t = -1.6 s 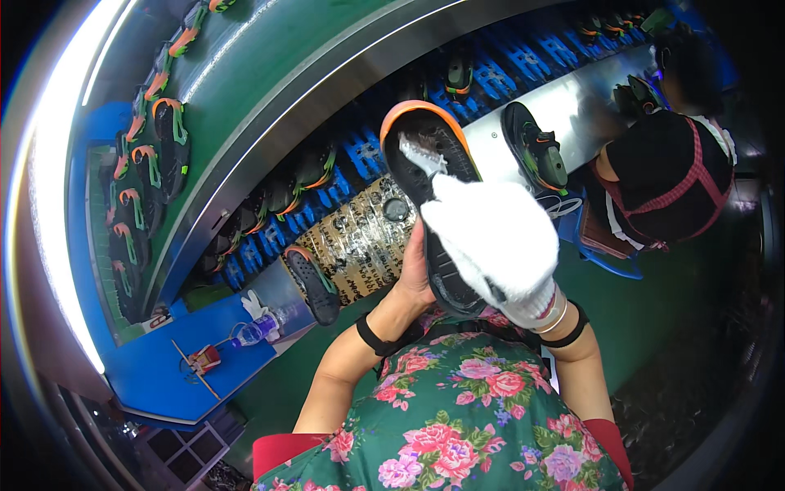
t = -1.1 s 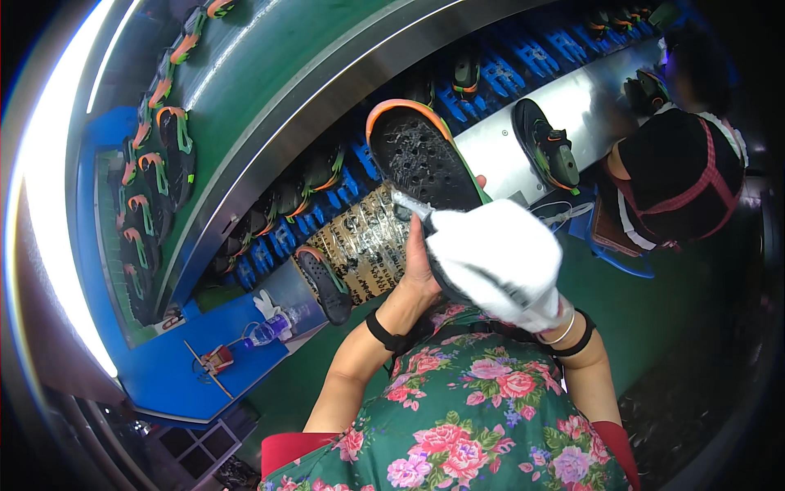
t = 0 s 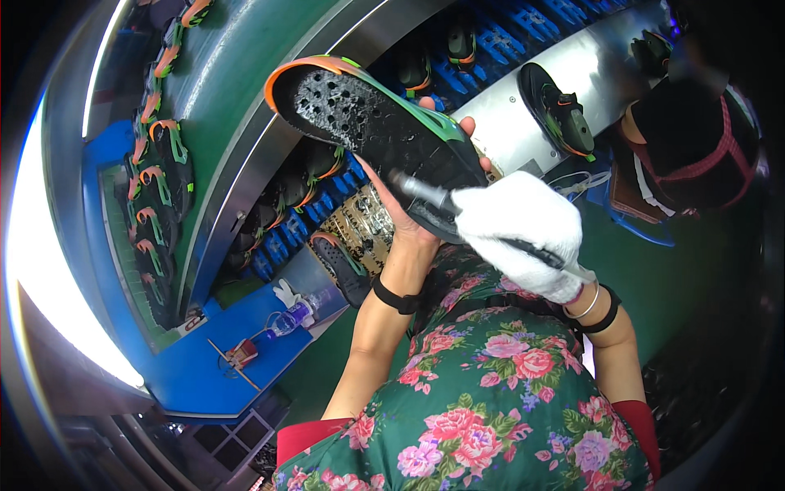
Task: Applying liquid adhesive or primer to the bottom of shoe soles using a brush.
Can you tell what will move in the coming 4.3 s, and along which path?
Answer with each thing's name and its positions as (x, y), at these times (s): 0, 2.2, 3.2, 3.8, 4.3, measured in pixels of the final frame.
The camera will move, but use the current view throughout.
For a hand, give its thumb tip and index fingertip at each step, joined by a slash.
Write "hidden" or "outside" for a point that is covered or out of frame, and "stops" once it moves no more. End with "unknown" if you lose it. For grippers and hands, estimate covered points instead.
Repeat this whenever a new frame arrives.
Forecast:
glue brush with feed tube: (449, 200) (493, 215) (567, 173) (579, 6) (542, 100)
black sole with orange heel: (378, 141) (462, 151) (472, 144) (508, 169) (226, 143)
left hand: (348, 153)/(413, 98) (416, 144)/(480, 143) (440, 151)/(481, 147) (465, 166)/(523, 172) (178, 200)/(243, 103)
right hand: (473, 239)/(464, 229) (513, 232)/(509, 218) (599, 181)/(598, 163) (620, 37)/(618, 15) (571, 108)/(562, 92)

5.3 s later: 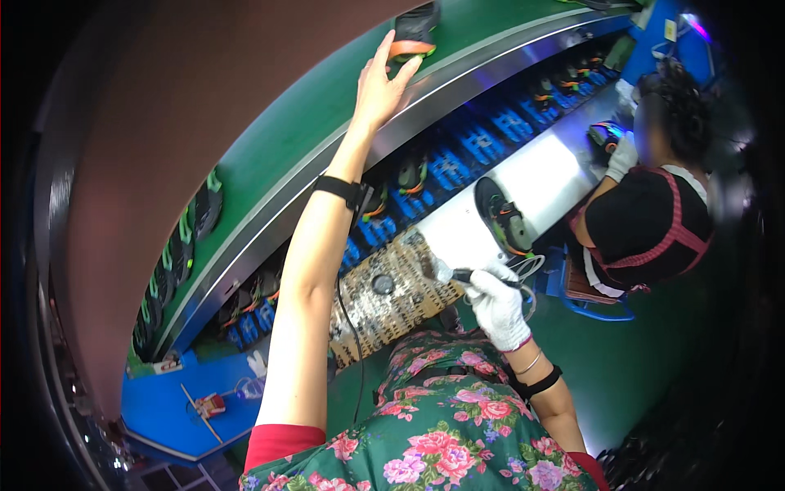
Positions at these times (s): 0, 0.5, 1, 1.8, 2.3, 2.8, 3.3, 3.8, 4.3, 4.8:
glue brush with feed tube: (459, 275) (458, 273) (400, 267) (391, 245) (389, 252) (374, 283) (388, 273) (392, 293) (400, 303) (405, 313)
black sole with orange heel: (415, 29) (318, 121) (339, 242) (392, 289) (392, 279) (391, 269) (382, 277) (380, 269) (371, 268) (369, 259)
left hand: (418, 68)/(391, 40) (295, 167)/(283, 155) (337, 260)/(355, 258) (349, 285)/(402, 257) (353, 285)/(402, 256) (355, 282)/(403, 261) (355, 280)/(397, 262) (336, 272)/(414, 269) (323, 275)/(406, 264) (313, 269)/(390, 241)
right hand: (474, 281)/(474, 272) (473, 275)/(467, 264) (428, 277)/(413, 261) (402, 303)/(392, 288) (399, 294)/(381, 274) (392, 312)/(377, 296) (404, 309)/(391, 293) (408, 323)/(394, 309) (415, 331)/(407, 319) (421, 337)/(413, 327)

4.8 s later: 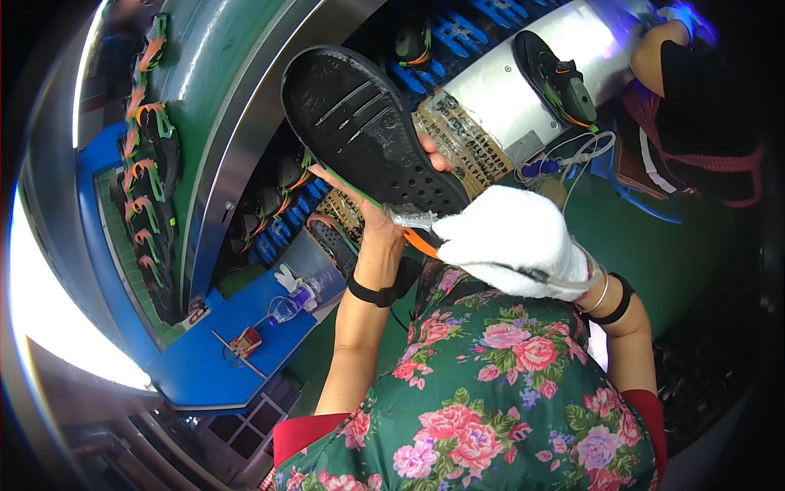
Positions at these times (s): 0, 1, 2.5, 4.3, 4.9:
glue brush with feed tube: (435, 225) (465, 225) (494, 230) (507, 154) (521, 147)
black sole with orange heel: (372, 150) (378, 139) (412, 127) (465, 153) (470, 138)
left hand: (301, 179)/(399, 119) (299, 167)/(413, 115) (317, 153)/(450, 116) (462, 164)/(475, 156) (423, 165)/(479, 140)
right hand: (462, 257)/(450, 247) (489, 247)/(488, 242) (518, 247)/(519, 236) (523, 174)/(521, 161) (544, 180)/(543, 171)

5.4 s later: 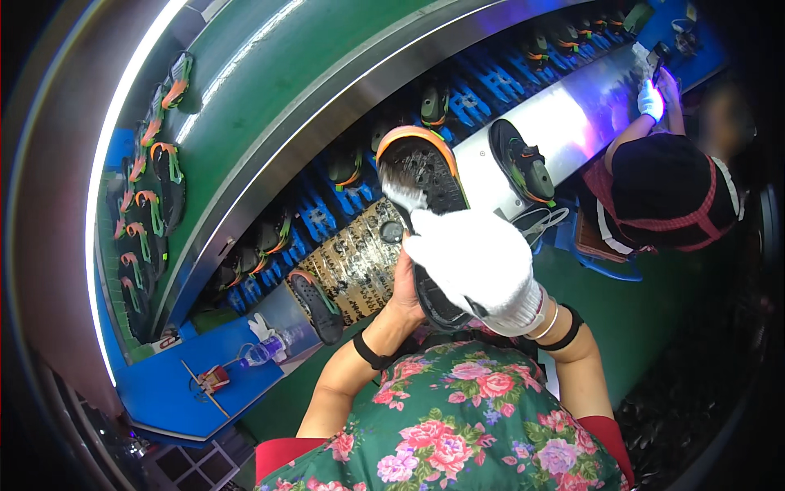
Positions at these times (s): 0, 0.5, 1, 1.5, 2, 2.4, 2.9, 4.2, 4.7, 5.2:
glue brush with feed tube: (420, 214) (444, 208) (437, 226) (439, 252) (454, 243) (445, 262) (443, 289) (490, 155) (450, 242) (492, 234)
black sole with orange heel: (429, 221) (418, 211) (409, 187) (400, 179) (395, 175) (402, 173) (411, 178) (454, 214) (433, 177) (269, 130)
left hand: (390, 235)/(446, 222) (389, 212)/(450, 190) (368, 200)/(444, 170) (358, 193)/(437, 157) (347, 188)/(438, 151) (353, 185)/(431, 154) (357, 182)/(443, 170) (416, 202)/(476, 205) (390, 172)/(453, 167) (202, 166)/(283, 93)
right hand: (437, 263)/(417, 243) (462, 245)/(456, 219) (450, 261)/(444, 253) (465, 274)/(460, 261) (468, 270)/(469, 258) (458, 289)/(455, 282) (465, 302)/(462, 290) (503, 181)/(495, 165) (467, 252)/(460, 238) (510, 239)/(502, 221)

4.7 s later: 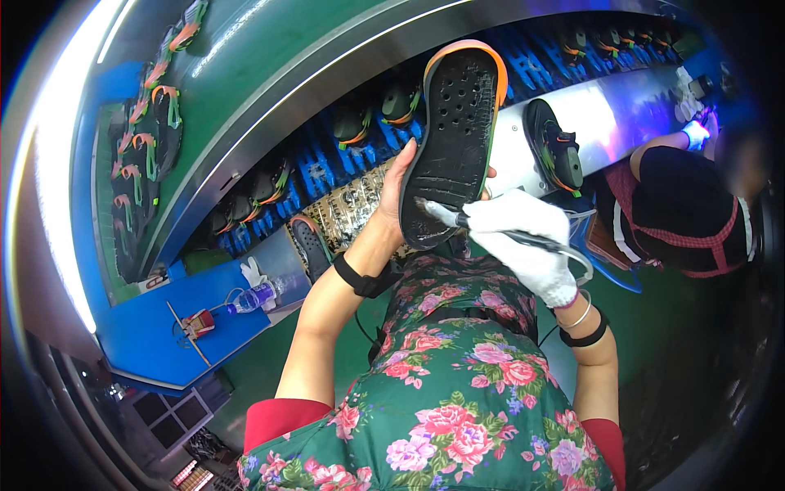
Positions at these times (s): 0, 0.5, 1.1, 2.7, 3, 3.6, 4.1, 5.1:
glue brush with feed tube: (461, 220) (505, 217) (496, 217) (525, 216) (491, 215) (456, 205) (454, 158) (405, 217)
black sole with orange heel: (454, 145) (277, 69) (244, 58) stops
black sole with orange heel: hidden hidden hidden outside (365, 110) (435, 207) (430, 219) (414, 187)
left hand: (407, 131)/(476, 138) (199, 105)/(299, 31) (224, 88)/(282, 49) (307, 59)/(294, 69) (353, 159)/(322, 131) (363, 188)/(437, 172) (383, 208)/(449, 179) (376, 200)/(433, 188)
right hand: (477, 234)/(473, 218) (524, 227)/(518, 206) (510, 225)/(504, 208) (538, 223)/(530, 209) (508, 221)/(494, 204) (473, 232)/(473, 217) (460, 224)/(450, 207) (444, 250)/(431, 231)

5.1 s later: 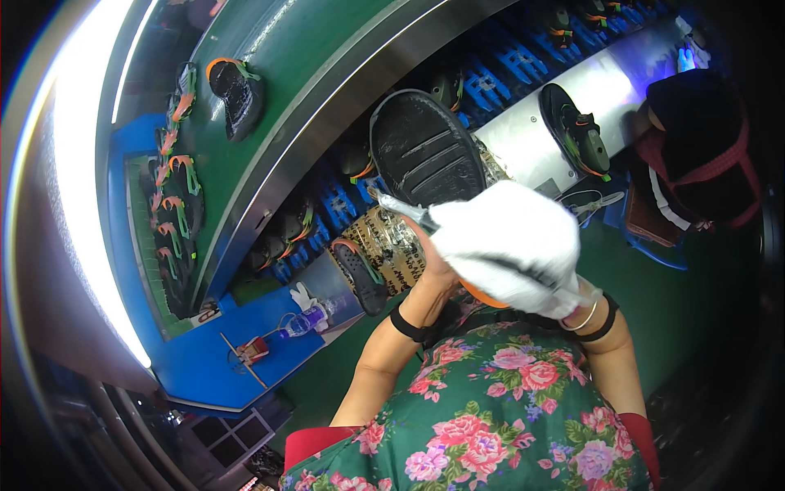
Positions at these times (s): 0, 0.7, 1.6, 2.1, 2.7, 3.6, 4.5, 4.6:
glue brush with feed tube: (426, 217) (453, 220) (465, 260) (483, 253) (493, 260) (502, 266) (521, 250) (522, 248)
black sole with orange heel: (435, 190) (434, 203) (432, 192) (436, 186) (452, 173) (465, 166) (484, 155) (484, 155)
left hand: (403, 212)/(459, 191) (383, 214)/(456, 192) (357, 212)/(453, 175) (353, 205)/(449, 168) (358, 195)/(461, 163) (358, 194)/(471, 158) (375, 176)/(483, 157) (376, 175)/(484, 157)
right hand: (473, 247)/(454, 226) (481, 255)/(467, 236) (482, 291)/(471, 282) (502, 279)/(501, 270) (513, 281)/(510, 268) (520, 286)/(521, 280) (536, 269)/(538, 256) (535, 266)/(537, 253)

